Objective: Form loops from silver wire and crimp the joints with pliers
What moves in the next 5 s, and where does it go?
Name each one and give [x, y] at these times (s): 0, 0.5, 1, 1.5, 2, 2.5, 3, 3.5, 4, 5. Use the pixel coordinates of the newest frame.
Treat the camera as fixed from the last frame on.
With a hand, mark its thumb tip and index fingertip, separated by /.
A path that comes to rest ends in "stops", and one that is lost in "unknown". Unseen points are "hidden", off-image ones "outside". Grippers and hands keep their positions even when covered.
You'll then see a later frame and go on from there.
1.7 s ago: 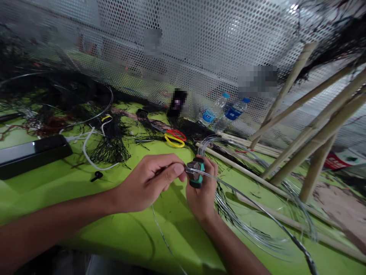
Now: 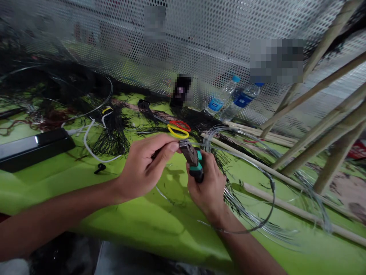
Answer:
green-handled pliers: [194, 161] [197, 156] [251, 136] [220, 170] [189, 172] [186, 174] [186, 174] [183, 170] [193, 163] [196, 175]
silver wire loop: [214, 187] [203, 178] [194, 149] [194, 131] [193, 143] [196, 148] [193, 146] [189, 140] [179, 129] [178, 124]
left hand: [177, 144]/[180, 152] [178, 136]/[181, 149] [170, 122]/[174, 125] [162, 137]/[167, 137] [173, 152]/[173, 153] [173, 155]/[174, 155] [171, 151]/[175, 155] [171, 152]/[175, 151] [172, 133]/[172, 134] [168, 126]/[168, 125]
right hand: [190, 169]/[194, 151] [196, 163]/[192, 147] [234, 140]/[232, 141] [196, 178]/[191, 169] [176, 178]/[174, 168] [173, 183]/[172, 173] [172, 180]/[173, 179] [167, 181]/[172, 179] [184, 172]/[184, 180] [187, 184]/[196, 194]

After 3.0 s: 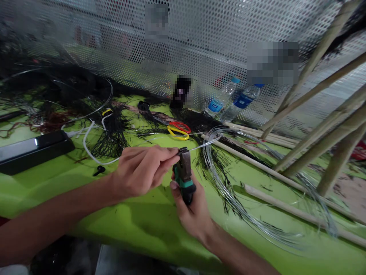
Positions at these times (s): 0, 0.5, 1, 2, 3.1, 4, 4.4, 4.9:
green-handled pliers: [185, 176] [182, 172] [192, 165] [196, 177] [153, 132] [153, 132] [187, 187] [201, 180]
silver wire loop: [192, 148] [188, 142] [178, 130] [177, 125] [149, 85] [174, 130] [175, 128] [176, 139]
left hand: [170, 153]/[174, 157] [170, 154]/[174, 153] [171, 134]/[171, 136] [167, 127]/[166, 126] [129, 99]/[138, 89] [173, 162]/[172, 167] [177, 182]/[177, 190] [172, 165]/[172, 167]
right hand: [172, 182]/[172, 181] [167, 184]/[171, 181] [184, 174]/[184, 182] [187, 186]/[196, 197] [169, 96]/[175, 94] [193, 150]/[197, 152] [187, 191]/[192, 183] [196, 198]/[187, 183]

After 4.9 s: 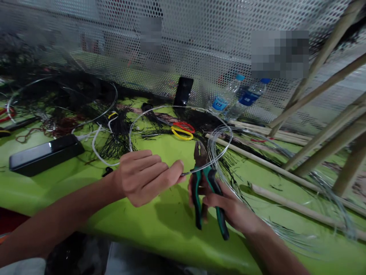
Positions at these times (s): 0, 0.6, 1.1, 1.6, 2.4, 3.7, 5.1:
green-handled pliers: [205, 182] hidden hidden [196, 198] hidden [216, 185] [187, 244]
silver wire loop: [181, 141] [184, 140] [211, 166] [218, 176] [245, 212] [196, 161] [213, 161]
left hand: [177, 166]/[177, 168] [175, 147]/[174, 156] [190, 166]/[186, 183] [192, 175]/[192, 189] [196, 189]/[192, 201] [186, 188]/[178, 189] [207, 176]/[209, 181]
right hand: [202, 198]/[192, 183] [209, 211]/[193, 177] [197, 197]/[197, 169] [194, 194]/[199, 171] [196, 192]/[203, 172] [201, 169]/[199, 150] [184, 226]/[166, 211]

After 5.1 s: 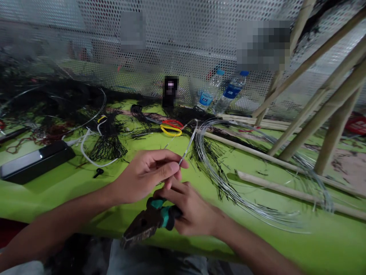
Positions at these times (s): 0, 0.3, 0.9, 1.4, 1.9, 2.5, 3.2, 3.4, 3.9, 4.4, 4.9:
green-handled pliers: [154, 218] [176, 197] [189, 171] [186, 172] [185, 174] [187, 173] [191, 172] [191, 167] [195, 173] [192, 177] [186, 171]
silver wire loop: [186, 149] [170, 134] [171, 150] [176, 147] [176, 145] [175, 143] [160, 131] [168, 131] [162, 141] [145, 134] [136, 118]
left hand: [180, 163]/[185, 168] [161, 143]/[166, 148] [158, 153]/[163, 157] [165, 153]/[168, 159] [165, 150]/[169, 155] [163, 153]/[171, 150] [159, 143]/[163, 143] [155, 138]/[158, 138] [155, 144]/[158, 143] [163, 157]/[164, 155] [164, 150]/[165, 152]
right hand: [171, 214]/[154, 202] [170, 202]/[165, 195] [177, 181]/[174, 172] [175, 184]/[172, 175] [174, 185]/[172, 178] [176, 186]/[175, 181] [181, 183]/[179, 179] [181, 178]/[177, 167] [189, 191]/[183, 175] [184, 190]/[181, 182] [180, 185]/[183, 189]

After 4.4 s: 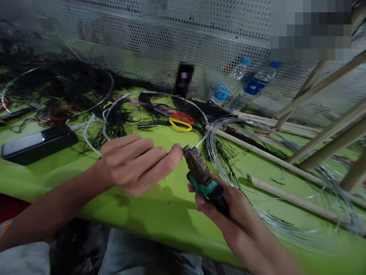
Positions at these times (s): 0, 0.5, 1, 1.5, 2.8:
green-handled pliers: [203, 180] [197, 171] [198, 168] stops
silver wire loop: [156, 125] [147, 105] [176, 132] [181, 141] [183, 142]
left hand: [175, 154]/[176, 152] [175, 146]/[176, 149] [174, 137]/[174, 141] [177, 148]/[181, 146] [172, 147]/[181, 145]
right hand: [193, 193]/[189, 183] [189, 187]/[191, 191] [191, 178]/[189, 162] [190, 178]/[188, 168] [187, 174]/[188, 165]

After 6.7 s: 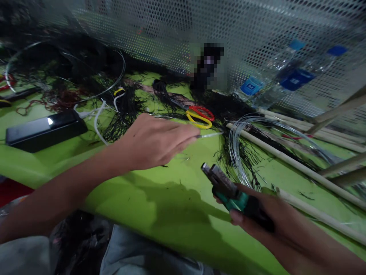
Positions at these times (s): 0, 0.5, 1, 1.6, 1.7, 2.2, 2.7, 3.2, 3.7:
green-handled pliers: [233, 197] [227, 190] [254, 175] [226, 171] [221, 170] [222, 178] [222, 176] [211, 165] [218, 160]
silver wire loop: [189, 130] [186, 124] [196, 119] [222, 130] [221, 123] [210, 87] [203, 33] [175, 1] [189, 94]
left hand: [192, 139]/[193, 137] [192, 136]/[197, 136] [193, 126]/[194, 132] [199, 153]/[203, 161] [198, 158]/[204, 164] [201, 175]/[206, 171] [201, 170]/[212, 173] [194, 152]/[206, 148] [195, 142]/[194, 148]
right hand: [231, 215]/[222, 189] [213, 197]/[207, 182] [225, 173]/[222, 155] [221, 175]/[220, 157] [222, 177]/[222, 157] [223, 180]/[226, 157] [230, 177]/[241, 153] [218, 177]/[215, 155] [217, 166]/[215, 148]

